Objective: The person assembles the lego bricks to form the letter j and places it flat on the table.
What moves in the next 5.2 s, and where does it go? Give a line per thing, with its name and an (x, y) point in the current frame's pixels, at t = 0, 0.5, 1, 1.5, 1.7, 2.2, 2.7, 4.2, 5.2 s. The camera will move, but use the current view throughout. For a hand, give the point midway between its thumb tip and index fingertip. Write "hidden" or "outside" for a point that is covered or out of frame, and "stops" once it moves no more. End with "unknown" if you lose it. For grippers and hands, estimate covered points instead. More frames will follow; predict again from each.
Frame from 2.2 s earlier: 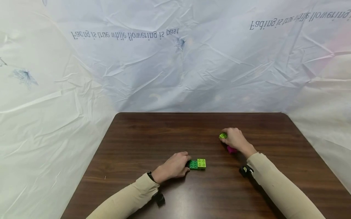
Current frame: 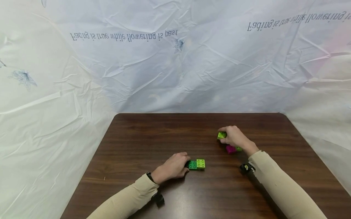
lime green square lego brick: (222, 135) (220, 135) (216, 138) (213, 140) (212, 141) (210, 144) (206, 146) (202, 152) (202, 156)
right hand: (222, 136) (219, 136) (215, 139) (212, 142) (210, 143) (208, 146) (205, 147) (201, 155) (200, 159)

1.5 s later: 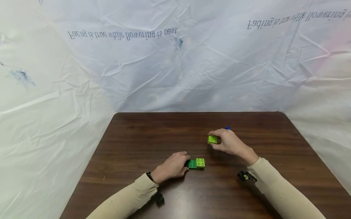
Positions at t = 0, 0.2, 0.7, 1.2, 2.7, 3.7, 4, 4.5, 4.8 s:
lime green square lego brick: (212, 139) (211, 140) (209, 143) (206, 145) (202, 152) (201, 155) (201, 155) stops
right hand: (212, 141) (210, 142) (208, 145) (204, 146) (200, 154) (200, 158) stops

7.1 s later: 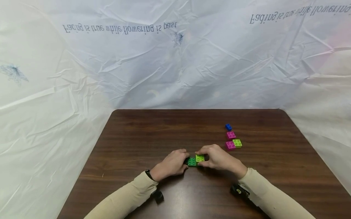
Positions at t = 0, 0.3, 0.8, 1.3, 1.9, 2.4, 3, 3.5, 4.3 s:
right hand: (198, 161) (198, 161) (198, 162) (198, 161) (198, 162) (197, 161) (201, 153) (207, 147) (216, 141)

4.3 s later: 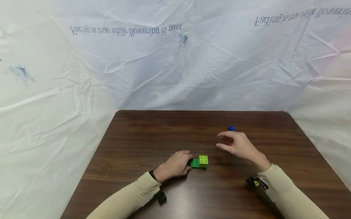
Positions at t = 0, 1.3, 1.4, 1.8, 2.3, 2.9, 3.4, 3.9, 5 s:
right hand: (219, 142) (238, 141) (239, 141) (243, 142) (246, 146) (247, 149) (243, 146) stops

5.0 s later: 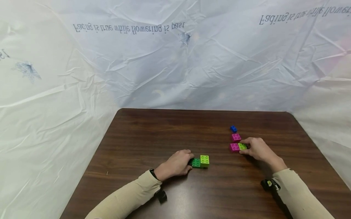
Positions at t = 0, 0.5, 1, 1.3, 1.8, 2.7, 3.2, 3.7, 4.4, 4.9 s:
lime green square lego brick: (242, 147) (243, 146) (242, 146) (243, 147) (242, 145) (236, 143) (233, 143) (229, 144) (223, 144) (218, 146)
right hand: (243, 148) (243, 148) (243, 147) (243, 147) (243, 146) (238, 144) (235, 144) (229, 145) (223, 146) (217, 149)

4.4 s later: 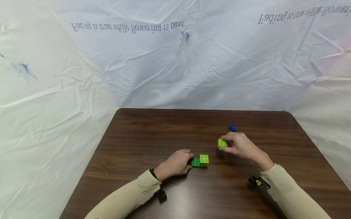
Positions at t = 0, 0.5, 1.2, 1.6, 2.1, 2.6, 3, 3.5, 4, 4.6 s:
lime green square lego brick: (222, 144) (217, 145) (212, 150) (210, 152) (209, 154) (208, 155) (206, 156) stops
right hand: (222, 145) (217, 148) (210, 154) (208, 156) (207, 158) (206, 160) (205, 160) stops

